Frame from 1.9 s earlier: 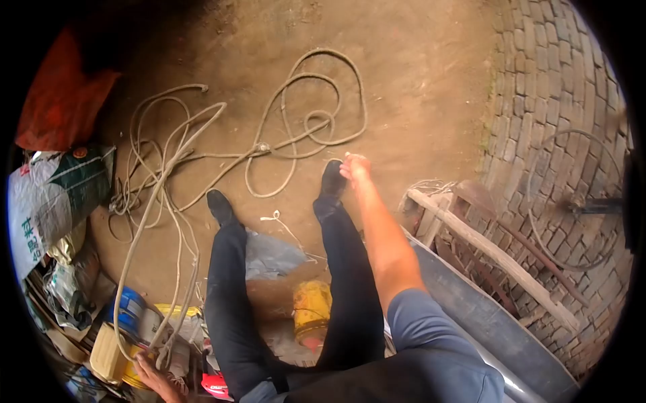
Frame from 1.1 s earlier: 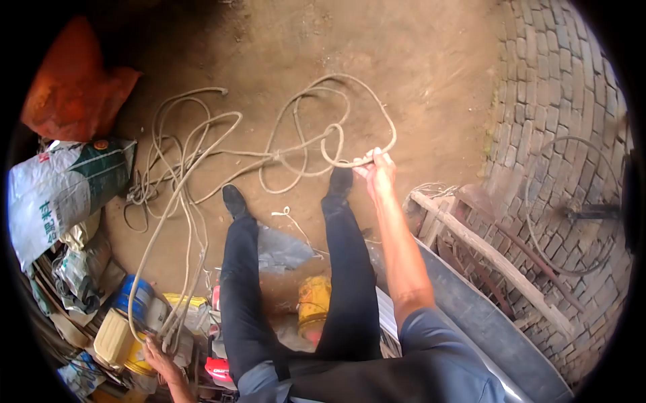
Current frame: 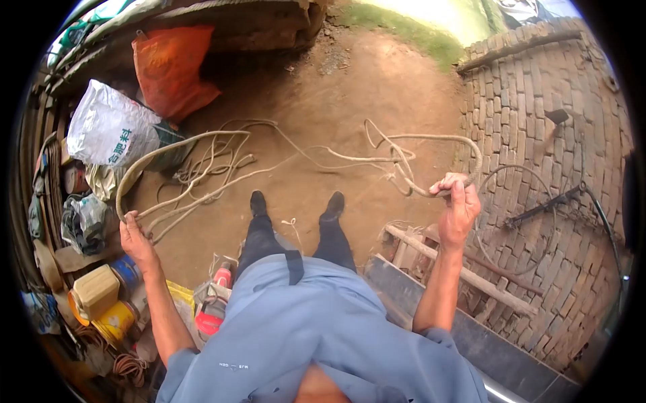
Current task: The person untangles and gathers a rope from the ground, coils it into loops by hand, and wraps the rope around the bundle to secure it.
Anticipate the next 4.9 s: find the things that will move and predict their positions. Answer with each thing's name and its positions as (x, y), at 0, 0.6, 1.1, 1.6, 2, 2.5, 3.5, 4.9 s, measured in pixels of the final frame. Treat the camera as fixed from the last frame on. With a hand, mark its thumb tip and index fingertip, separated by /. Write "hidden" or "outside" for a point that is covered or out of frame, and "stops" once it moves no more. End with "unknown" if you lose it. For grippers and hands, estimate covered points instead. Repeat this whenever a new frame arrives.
long beige knotted rope: (301, 151) (293, 182) (262, 208) (309, 197) (303, 206) (321, 201) (281, 192) (295, 166)
left hand: (129, 215)/(137, 213) (127, 227)/(134, 225) (127, 228)/(135, 226) (136, 225)/(144, 221) (142, 219)/(149, 217) (172, 209)/(179, 212) (322, 210)/(318, 177) (314, 227)/(313, 217)
right hand: (460, 182)/(447, 185) (508, 183)/(494, 179) (567, 229)/(552, 217) (579, 249)/(566, 235) (577, 245)/(563, 228) (584, 267)/(568, 245) (528, 387)/(486, 336) (329, 181)/(334, 186)

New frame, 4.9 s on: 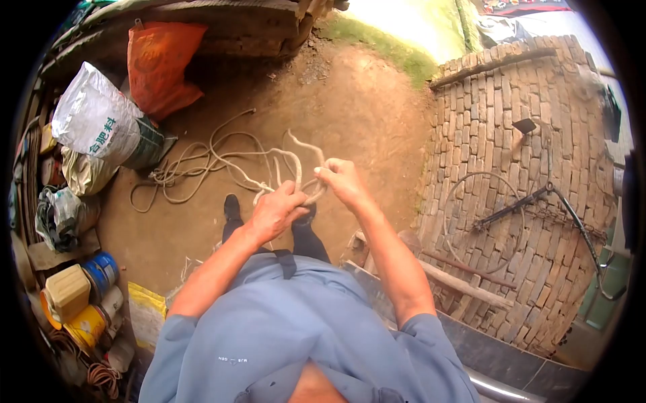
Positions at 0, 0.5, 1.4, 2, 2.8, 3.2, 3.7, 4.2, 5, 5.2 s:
long beige knotted rope: (288, 156) (287, 168) (264, 168) (259, 175) (255, 179) (257, 176) (254, 179) (272, 184) (275, 171) (281, 168)
left hand: (304, 213)/(303, 204) (262, 182)/(260, 171) (307, 192)/(309, 183) (311, 207)/(314, 199) (326, 213)/(329, 206) (329, 203)/(329, 197) (329, 207)/(331, 201) (271, 210)/(272, 203) (304, 177)/(308, 187) (302, 171)/(306, 178)
right hand: (318, 172)/(322, 177) (397, 133)/(386, 143) (426, 162)/(383, 128) (466, 177)/(431, 170) (430, 174)/(409, 204) (421, 212)/(353, 188) (331, 223)/(328, 205) (601, 237)/(596, 221) unknown

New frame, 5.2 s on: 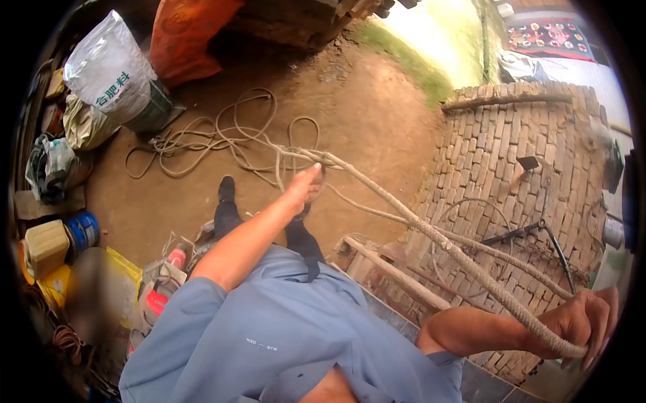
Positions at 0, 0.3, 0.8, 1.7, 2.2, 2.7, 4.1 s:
long beige knotted rope: (313, 155) (323, 161) (316, 173) (354, 185) (368, 171) (377, 184) (312, 170)
left hand: (318, 165)/(318, 172) (307, 149)/(315, 153) (295, 170)/(296, 172) (334, 191)/(335, 194) (342, 178)/(341, 178) (351, 196)/(350, 198) (322, 205)/(312, 211)

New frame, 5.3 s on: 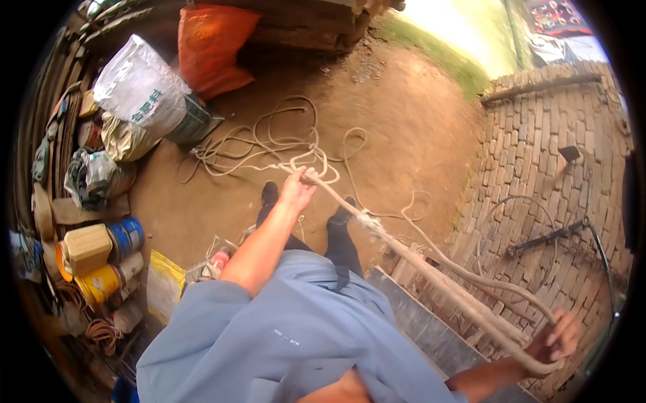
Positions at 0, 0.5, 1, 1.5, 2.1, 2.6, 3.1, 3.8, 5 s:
long beige knotted rope: (308, 169) (309, 170) (275, 171) (268, 167) (290, 167) (262, 174) (295, 150) (295, 166) (322, 166)
left hand: (301, 168)/(306, 166) (329, 185)/(338, 191) (296, 187)/(302, 185) (270, 163)/(273, 160) (325, 199)/(330, 195) (284, 175)/(289, 164) (316, 160)/(321, 154) (329, 190)/(338, 180) (325, 194)/(333, 189)
right hand: (553, 368)/(552, 361) (426, 204)/(431, 183) (351, 211)/(349, 205) (567, 213)/(568, 199) (337, 198)/(337, 179) (495, 250)/(480, 254) (592, 240)/(600, 226) (418, 200)/(394, 202) (344, 207)/(348, 203)

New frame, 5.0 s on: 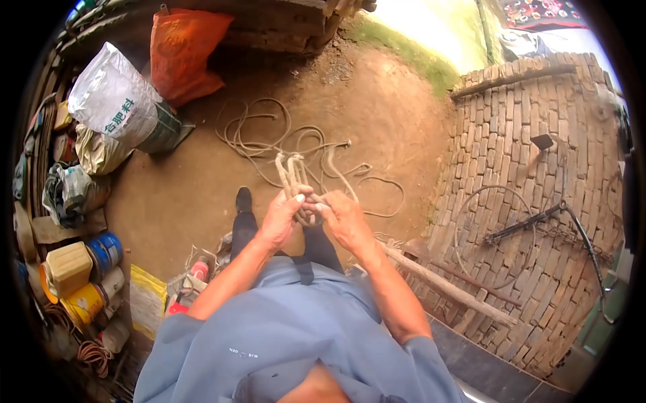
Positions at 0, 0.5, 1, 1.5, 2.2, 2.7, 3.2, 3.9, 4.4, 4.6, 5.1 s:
long beige knotted rope: (296, 169) (277, 164) (271, 166) (315, 176) (300, 158) (299, 158) (300, 158) (301, 161) (338, 188) (341, 171) (330, 176)
left hand: (300, 196)/(307, 191) (270, 179)/(275, 171) (261, 168)/(263, 164) (247, 170)/(248, 159) (254, 165)/(261, 151) (236, 92)/(246, 70) unknown
right hand: (320, 208)/(323, 203) (437, 227)/(421, 218) (510, 293)/(478, 285) (515, 234)/(497, 224) (330, 153)/(321, 147) (343, 155)/(336, 145) (370, 157)/(362, 147) (256, 163)/(259, 148) (327, 176)/(325, 170) (404, 163)/(400, 154) (485, 183)/(483, 161)

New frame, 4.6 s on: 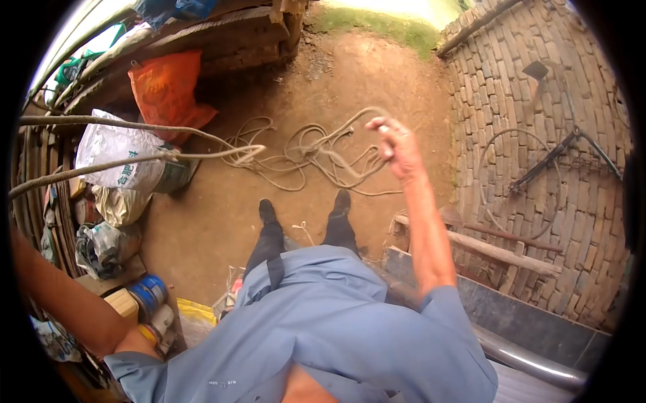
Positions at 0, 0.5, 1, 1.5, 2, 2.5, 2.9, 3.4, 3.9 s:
long beige knotted rope: (257, 153) (285, 162) (309, 154) (310, 147) (311, 149) (311, 145) (317, 141) (314, 142) (311, 148)
right hand: (383, 130)/(377, 123) (459, 121)/(450, 98) (474, 130)/(466, 109) (363, 168)/(347, 134) (317, 234)/(289, 217) (310, 227)/(303, 224) (314, 203)/(310, 199) (328, 169)/(327, 166) (331, 163)/(331, 160)

